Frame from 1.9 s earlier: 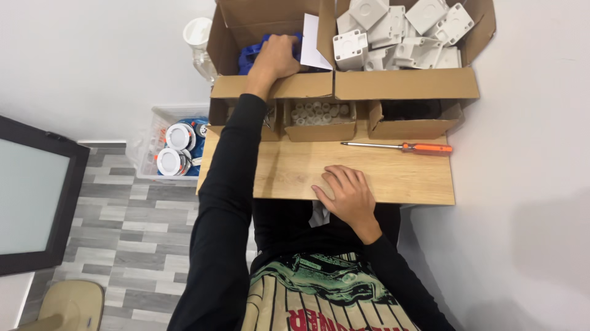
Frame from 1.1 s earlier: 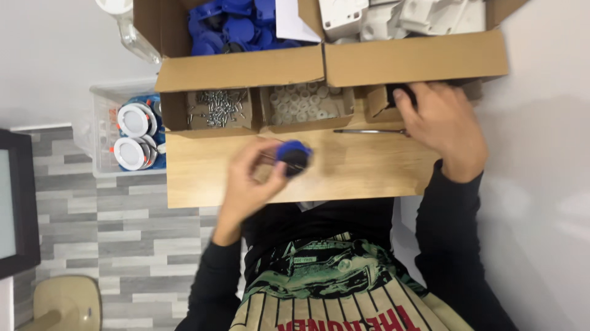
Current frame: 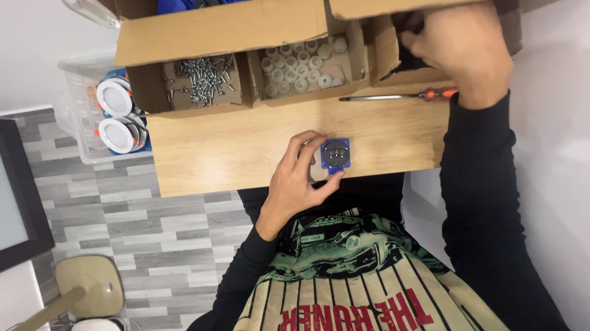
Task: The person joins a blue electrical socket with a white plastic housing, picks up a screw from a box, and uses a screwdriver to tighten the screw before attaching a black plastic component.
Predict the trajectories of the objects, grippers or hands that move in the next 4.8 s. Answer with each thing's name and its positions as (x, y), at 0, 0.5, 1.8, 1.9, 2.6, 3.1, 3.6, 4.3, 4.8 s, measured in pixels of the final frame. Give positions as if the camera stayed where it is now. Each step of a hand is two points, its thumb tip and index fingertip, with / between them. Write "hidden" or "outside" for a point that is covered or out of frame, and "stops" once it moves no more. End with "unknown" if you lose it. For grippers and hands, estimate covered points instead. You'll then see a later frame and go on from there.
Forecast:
black gasket: hidden (409, 32) (335, 155) stops
left hand: (342, 171)/(326, 139) (349, 179)/(327, 138) (327, 162)/(331, 163) (325, 161)/(331, 163) (326, 162)/(331, 161) (326, 162)/(329, 161) (321, 167)/(328, 168) (339, 175)/(327, 134) (337, 173)/(325, 131)
right hand: (409, 33)/(414, 35) (425, 36)/(426, 32) (350, 153)/(347, 158) (349, 154)/(347, 158) (344, 152)/(342, 154) (348, 157)/(344, 160) (348, 157)/(344, 161) (350, 139)/(344, 136) (348, 141)/(345, 135)

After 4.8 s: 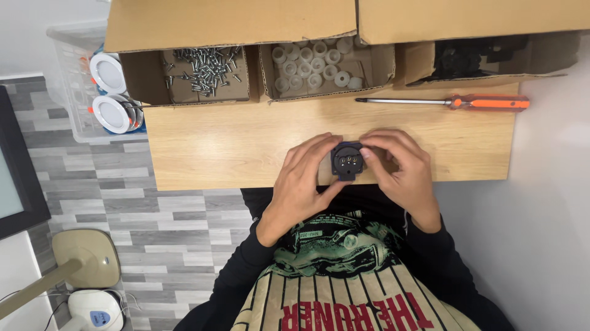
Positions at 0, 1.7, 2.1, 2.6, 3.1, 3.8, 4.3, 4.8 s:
blue electrical socket: (348, 160) (298, 167) (288, 161) (283, 158) (285, 164) (303, 181) (311, 182) (303, 187)
black gasket: (348, 161) (300, 163) (293, 158) (289, 157) (287, 164) (306, 184) (313, 187) (305, 191)
white plastic housing: hidden hidden (373, 134) (347, 156) (336, 163) (336, 175) stops
left hand: (346, 180)/(338, 137) (310, 188)/(281, 152) (301, 185)/(270, 136) (278, 173)/(269, 138) (270, 172)/(278, 141) (286, 178)/(297, 160) (295, 178)/(304, 158) (279, 176)/(310, 162)

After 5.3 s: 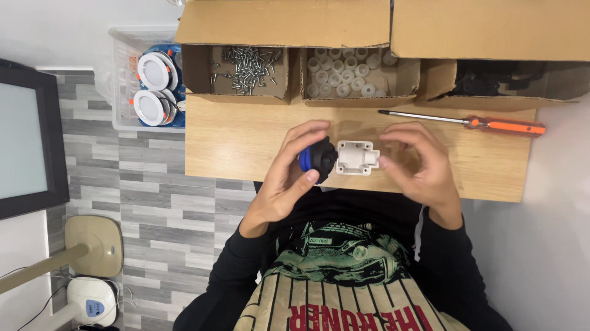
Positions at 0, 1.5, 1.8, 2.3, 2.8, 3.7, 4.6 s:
blue electrical socket: (317, 159) (362, 156) (360, 156) (358, 157) stops
white plastic housing: (356, 158) (368, 156) (365, 156) (362, 155) (357, 153) (350, 162) (356, 159)
left hand: (316, 170)/(327, 134) (384, 167)/(374, 135) (381, 168)/(372, 133) (368, 174)/(377, 141) (366, 178)/(366, 154) (360, 179)/(367, 153) (361, 177)/(368, 153)
right hand: (378, 159)/(380, 137) (360, 176)/(374, 135) (361, 174)/(378, 129) (362, 174)/(376, 128) (358, 177)/(370, 127) (307, 82)/(319, 86) (319, 89)/(313, 81)

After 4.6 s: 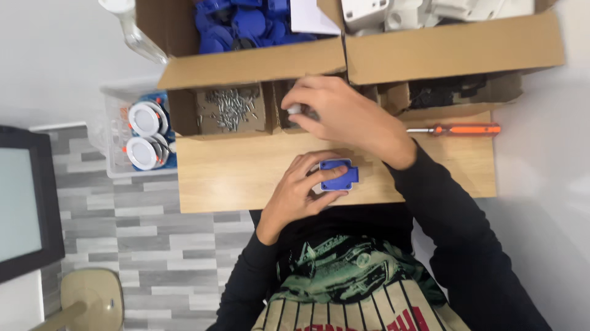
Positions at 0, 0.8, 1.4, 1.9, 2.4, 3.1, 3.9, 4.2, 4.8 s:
blue electrical socket: (337, 175) (330, 174) (332, 177) (330, 184) (330, 185) (337, 179) (330, 178) stops
small white threaded cap: (295, 109) (360, 168) (357, 173) (356, 173) (355, 171) hidden hidden hidden hidden
orange-handled screwdriver: (429, 130) (429, 130) (429, 130) (429, 130) (429, 130) (429, 130) (422, 158) (436, 158) (269, 111)
left hand: (346, 192)/(348, 169) (339, 187)/(338, 171) (337, 186)/(339, 176) (337, 190)/(339, 188) (335, 186)/(339, 189) (345, 190)/(344, 174) (340, 192)/(335, 171) (340, 195)/(330, 164) (337, 195)/(331, 163)
right hand: (296, 117)/(290, 112) (361, 175)/(359, 158) (357, 175)/(355, 168) (354, 178)/(356, 170) (361, 166)/(356, 164) (470, 146)/(467, 130) (461, 172)/(479, 166) (521, 200)/(504, 158) (283, 122)/(283, 107)

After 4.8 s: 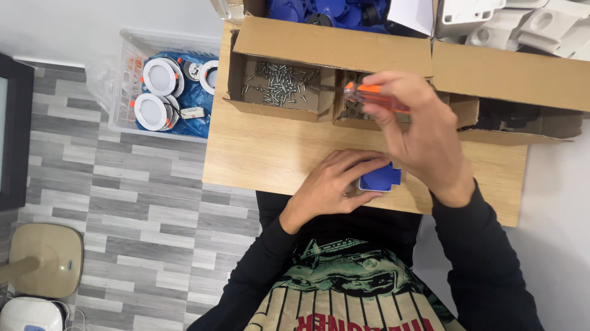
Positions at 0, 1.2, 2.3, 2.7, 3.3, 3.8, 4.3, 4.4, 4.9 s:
orange-handled screwdriver: (355, 93) (426, 114) (469, 167) (464, 168) (500, 168) (497, 145) (459, 155) (449, 150) (465, 153)
small metal screw: hidden (326, 99) (335, 166) (330, 169) (369, 179) (430, 171) (433, 170) (423, 170) (450, 166)
left hand: (381, 194)/(385, 161) (354, 169)/(354, 145) (338, 168)/(338, 156) (330, 173)/(334, 160) (385, 198)/(380, 159) (396, 199)/(382, 166) stops
right hand: (369, 107)/(377, 91) (490, 125)/(530, 115) (572, 181)/(587, 153) (559, 182)/(581, 150) outside/(558, 137) (548, 136)/outside (470, 167)/(492, 111) (446, 159)/(465, 114) (483, 164)/(468, 112)

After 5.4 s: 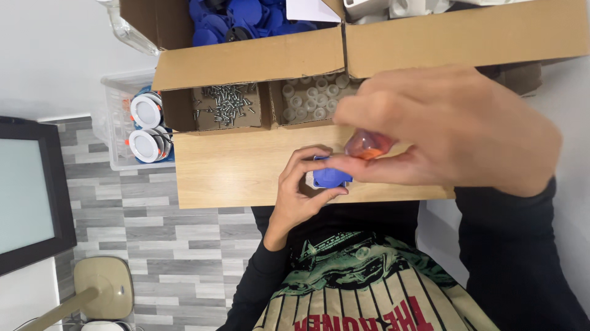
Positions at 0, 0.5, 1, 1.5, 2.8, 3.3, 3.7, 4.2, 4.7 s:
blue electrical socket: (331, 175) (330, 175) (330, 173) (318, 170) (326, 179) (331, 166) (325, 170) (334, 163) (325, 169)
white plastic housing: (324, 176) (324, 176) (325, 174) (311, 178) (316, 179) (327, 162) (318, 174) stops
orange-handled screwdriver: (363, 146) (362, 157) (361, 169) hidden (359, 186) (351, 163) (360, 203) (352, 160) (367, 204)
left hand: (347, 193)/(329, 164) (346, 193)/(328, 164) (343, 190)/(330, 164) (332, 182)/(327, 164) (340, 188)/(327, 166) (334, 185)/(328, 166) (335, 185)/(330, 167) (339, 188)/(325, 170) (334, 184)/(330, 167)
right hand: (335, 160)/(351, 119) (424, 165)/(339, 162) (331, 180)/(339, 134) (432, 174)/(325, 175) (347, 181)/(330, 161) (332, 196)/(304, 178) (384, 182)/(327, 189) (315, 210)/(314, 160) (393, 182)/(327, 186)

